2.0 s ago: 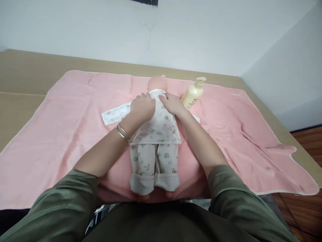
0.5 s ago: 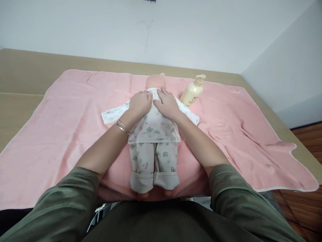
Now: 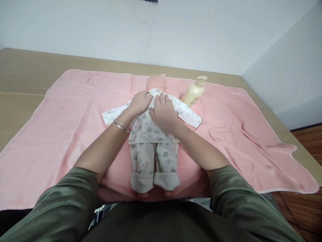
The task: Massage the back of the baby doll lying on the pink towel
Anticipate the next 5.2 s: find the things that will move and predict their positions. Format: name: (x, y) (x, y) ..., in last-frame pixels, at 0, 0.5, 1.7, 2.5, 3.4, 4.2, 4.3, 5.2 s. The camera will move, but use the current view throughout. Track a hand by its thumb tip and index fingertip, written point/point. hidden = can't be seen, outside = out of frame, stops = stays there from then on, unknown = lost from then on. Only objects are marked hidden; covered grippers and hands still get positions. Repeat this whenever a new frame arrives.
left hand: (150, 94)/(151, 98) (151, 104)/(153, 104) (149, 91)/(151, 91) (152, 102)/(155, 101) (154, 99)/(150, 99) (155, 107)/(153, 104) (155, 104)/(152, 103) (151, 96)/(147, 80)
right hand: (153, 107)/(157, 95) (163, 96)/(163, 94) (150, 109)/(150, 95) (158, 97)/(163, 90) (157, 97)/(162, 92) (160, 94)/(162, 94) (159, 96)/(163, 93) unknown

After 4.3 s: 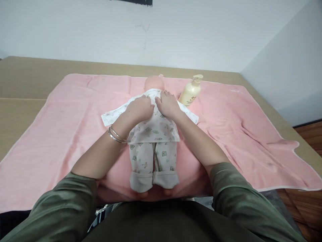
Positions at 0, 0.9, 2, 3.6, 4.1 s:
left hand: (152, 104)/(150, 103) (149, 97)/(144, 81) (144, 88)/(138, 70) (185, 59)/(189, 68) (144, 56)/(169, 66)

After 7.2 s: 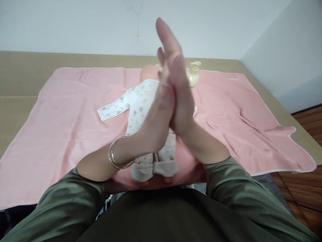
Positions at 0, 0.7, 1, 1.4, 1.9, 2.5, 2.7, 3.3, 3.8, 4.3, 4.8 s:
right hand: (168, 55)/(149, 20) (160, 74)/(136, 28) (154, 66)/(135, 31) (168, 63)/(160, 19) (133, 100)/(122, 90) (148, 91)/(152, 81) (144, 101)/(143, 89) (144, 102)/(142, 89) (142, 100)/(140, 90) (150, 92)/(155, 82) (155, 84)/(159, 83)

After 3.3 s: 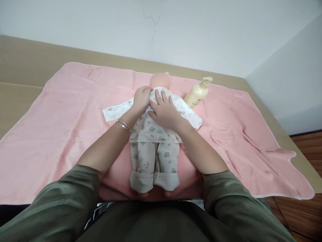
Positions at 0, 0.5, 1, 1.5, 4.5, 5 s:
left hand: (149, 88)/(154, 92) (150, 89)/(154, 91) (150, 92)/(154, 88) (156, 99)/(157, 91) (151, 92)/(153, 94) (151, 92)/(153, 94)
right hand: (151, 108)/(150, 95) (150, 106)/(149, 95) (158, 99)/(164, 90) (164, 92)/(167, 91) unknown

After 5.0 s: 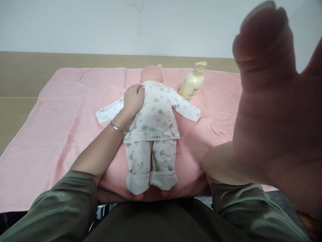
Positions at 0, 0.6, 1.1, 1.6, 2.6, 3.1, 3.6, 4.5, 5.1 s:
left hand: (142, 87)/(146, 90) (142, 87)/(146, 91) (146, 93)/(145, 91) (148, 93)/(147, 92) (144, 87)/(146, 91) (143, 86)/(146, 92) (150, 91)/(148, 88) (143, 85)/(145, 92) (142, 85)/(145, 93)

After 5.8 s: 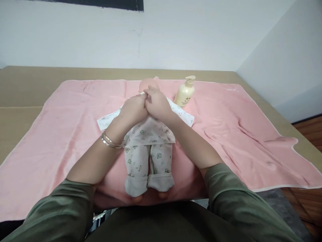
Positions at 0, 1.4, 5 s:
right hand: (148, 98)/(141, 91) (175, 72)/(176, 76) unknown

